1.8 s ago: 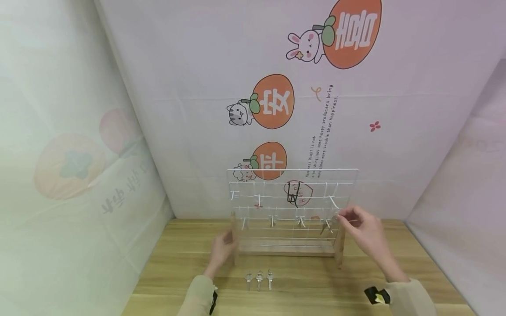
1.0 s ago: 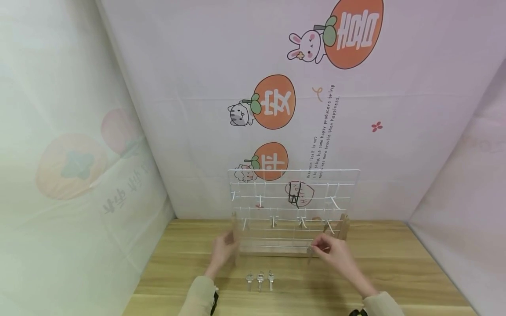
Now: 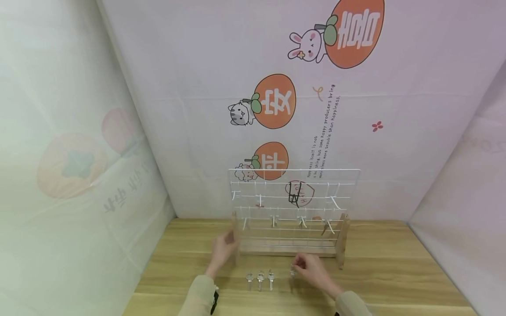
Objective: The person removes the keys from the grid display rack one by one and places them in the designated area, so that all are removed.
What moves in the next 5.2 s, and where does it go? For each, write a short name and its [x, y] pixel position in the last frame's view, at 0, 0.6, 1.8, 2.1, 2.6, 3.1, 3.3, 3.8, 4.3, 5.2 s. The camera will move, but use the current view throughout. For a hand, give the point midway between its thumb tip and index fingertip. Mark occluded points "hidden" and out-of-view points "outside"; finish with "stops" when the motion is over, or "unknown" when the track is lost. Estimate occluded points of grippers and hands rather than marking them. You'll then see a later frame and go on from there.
silver key: [292, 278] [283, 278] stops
right hand: [298, 267] [288, 269] [288, 270] [288, 271] [287, 267] [280, 254] [275, 249] [262, 235] [254, 226] [252, 223]

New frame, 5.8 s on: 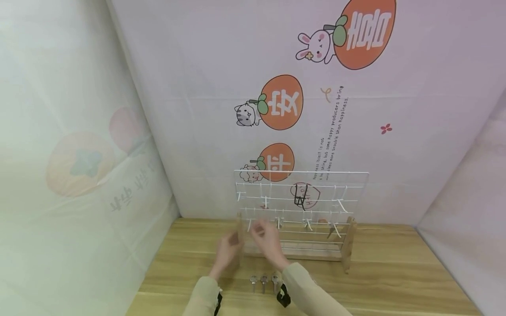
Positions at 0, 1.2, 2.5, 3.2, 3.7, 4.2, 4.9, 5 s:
silver key: [249, 231] [257, 248] [294, 281] [297, 283] stops
right hand: [255, 230] [262, 244] [303, 274] [306, 278] [306, 278] [306, 279] [300, 265] [299, 260]

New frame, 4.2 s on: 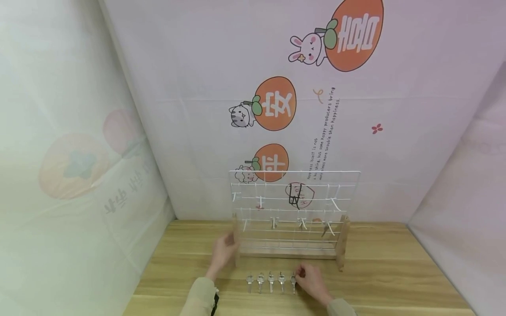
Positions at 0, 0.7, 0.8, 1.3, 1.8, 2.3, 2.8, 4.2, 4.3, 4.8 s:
silver key: [274, 223] [274, 223] [274, 223] [274, 223] [274, 223] [271, 226] [273, 229] [277, 245] [280, 248] [295, 263]
right hand: [302, 277] [296, 264] [294, 259] [284, 234] [281, 224] [280, 223] [280, 223] [284, 239] [287, 243] [301, 255]

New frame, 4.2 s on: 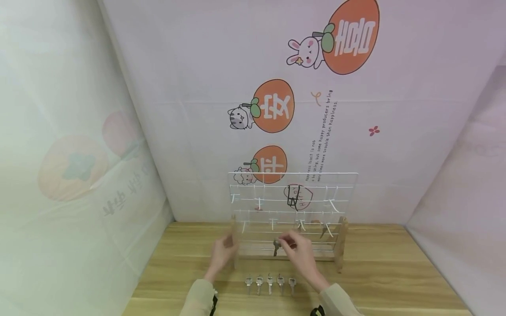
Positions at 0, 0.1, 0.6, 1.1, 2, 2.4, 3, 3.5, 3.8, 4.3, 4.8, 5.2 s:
silver key: [276, 247] [278, 249] [293, 264] [302, 278] [303, 285] stops
right hand: [283, 241] [285, 244] [299, 257] [308, 270] [307, 277] [307, 277] [309, 278] [311, 267] [311, 252] [309, 230] stops

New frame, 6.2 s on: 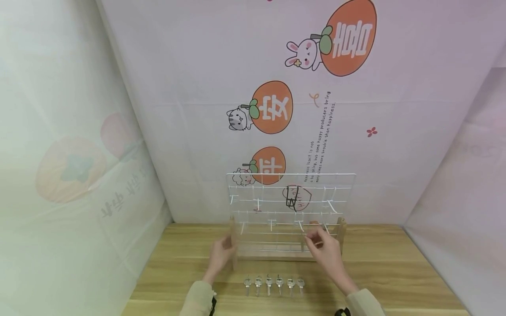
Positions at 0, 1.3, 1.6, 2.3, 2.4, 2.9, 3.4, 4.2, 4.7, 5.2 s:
silver key: [303, 243] [311, 282] stops
right hand: [312, 239] [321, 275] [321, 279] [320, 279] [320, 279] [320, 279] [325, 279] [336, 242] [335, 230] [333, 230]

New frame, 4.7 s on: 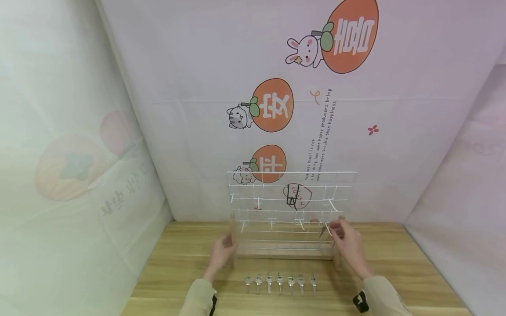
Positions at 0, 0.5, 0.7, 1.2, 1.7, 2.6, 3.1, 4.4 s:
silver key: [323, 230] [323, 230] [324, 231] [326, 234] [324, 240] [328, 248] [331, 264] [325, 283]
right hand: [336, 228] [333, 228] [333, 228] [334, 232] [335, 235] [337, 247] [337, 262] [329, 275]

